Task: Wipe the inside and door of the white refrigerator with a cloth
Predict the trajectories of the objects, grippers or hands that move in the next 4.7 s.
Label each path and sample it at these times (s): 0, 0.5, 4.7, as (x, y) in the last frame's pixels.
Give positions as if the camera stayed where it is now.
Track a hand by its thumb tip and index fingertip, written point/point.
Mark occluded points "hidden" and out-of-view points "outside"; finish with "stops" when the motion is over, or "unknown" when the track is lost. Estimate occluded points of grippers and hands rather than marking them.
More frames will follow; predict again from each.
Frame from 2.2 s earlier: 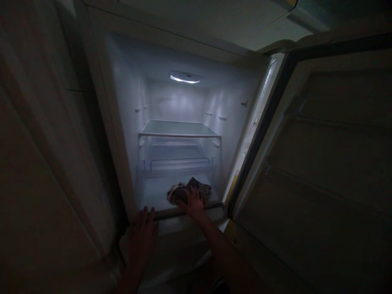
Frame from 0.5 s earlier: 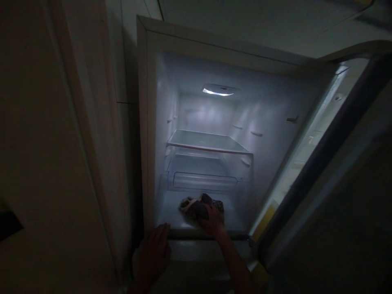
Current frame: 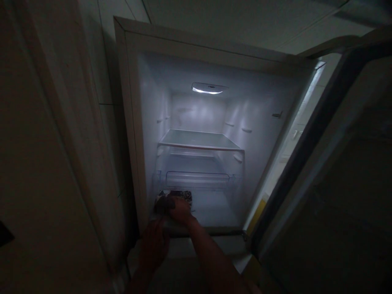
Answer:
patterned cleaning cloth: (171, 202) (179, 203) (216, 209)
left hand: (163, 232)/(166, 218) (195, 213)/(193, 205) (165, 225)/(169, 213)
right hand: (168, 208)/(169, 199) (210, 212)/(209, 203) (210, 212)/(213, 200)

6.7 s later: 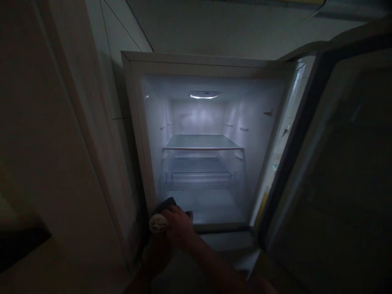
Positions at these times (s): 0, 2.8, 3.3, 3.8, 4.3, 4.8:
patterned cleaning cloth: (167, 217) outside outside (224, 221) (213, 174) (202, 166)
clear plastic fridge drawer: (201, 172) (203, 239) (199, 213) (201, 202) stops
left hand: (170, 241)/(176, 234) (190, 267)/(202, 245) (191, 229)/(198, 215) (193, 212)/(201, 199) (180, 234)/(187, 221) (178, 232)/(187, 220)
right hand: (168, 228)/(161, 216) (227, 279)/(229, 262) (240, 284)/(239, 287) unknown

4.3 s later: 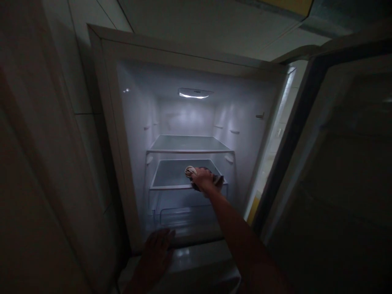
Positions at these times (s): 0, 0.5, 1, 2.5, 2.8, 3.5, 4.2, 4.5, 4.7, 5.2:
patterned cleaning cloth: (203, 177) (192, 169) (175, 165) hidden (159, 174) (213, 163) (179, 183) (190, 199) (192, 200) (184, 157)
left hand: (166, 247)/(174, 231) (164, 245)/(174, 231) (159, 251)/(175, 230) (157, 252)/(175, 230) (157, 252)/(175, 230) (158, 247)/(175, 231) (162, 241)/(172, 229) (181, 194)/(171, 181) (190, 186)/(178, 175) (188, 164)/(194, 158)
right hand: (192, 174)/(193, 172) (186, 174)/(185, 167) (166, 165)/(171, 161) unknown

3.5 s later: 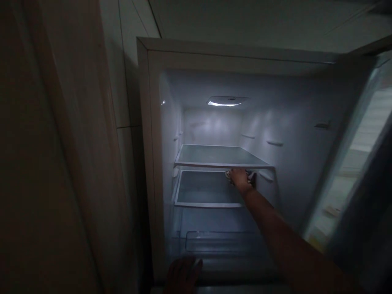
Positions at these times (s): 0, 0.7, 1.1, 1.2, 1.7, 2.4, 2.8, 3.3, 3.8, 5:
patterned cleaning cloth: (241, 177) (207, 201) (227, 228) (229, 230) (216, 173) (223, 177) (225, 178) (256, 182) (262, 188) (309, 140)
left hand: (180, 276)/(199, 258) (186, 273)/(198, 258) (217, 222)/(201, 201) (228, 213)/(208, 193) (221, 182)/(228, 175) unknown
right hand: (223, 176)/(226, 172) (204, 193)/(199, 185) (239, 215)/(227, 205) (238, 226)/(234, 213) (232, 266)/(228, 259) (226, 268)/(223, 263) (222, 268)/(222, 262) (223, 269)/(223, 263) (224, 269)/(223, 264) (220, 265)/(222, 262)

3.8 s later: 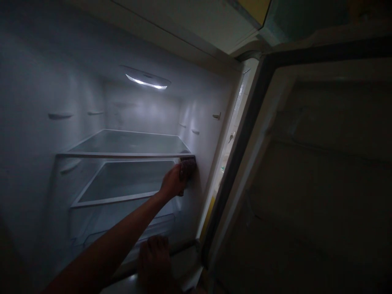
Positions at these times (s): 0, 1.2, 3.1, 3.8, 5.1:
patterned cleaning cloth: (186, 173) (209, 129) (195, 135) hidden (167, 145)
left hand: (185, 173)/(186, 167) (218, 132)/(214, 113) (199, 117)/(197, 111) unknown

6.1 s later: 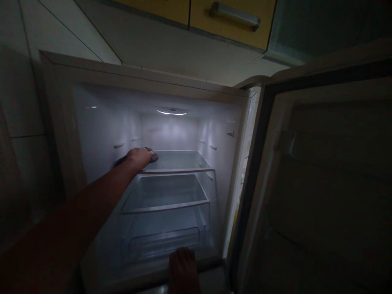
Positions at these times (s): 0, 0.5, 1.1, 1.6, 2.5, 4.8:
patterned cleaning cloth: (140, 158) (137, 152) (143, 158) (140, 155) (155, 187) (165, 130)
left hand: (152, 159)/(152, 158) (152, 156)/(156, 156) (150, 165)/(154, 157) (147, 158)/(151, 155) (163, 187)/(167, 176) unknown
right hand: (173, 265)/(169, 260) (173, 266)/(169, 261) (174, 206)/(177, 198) (175, 207)/(177, 199) (171, 200)/(167, 194) (162, 130)/(159, 128)

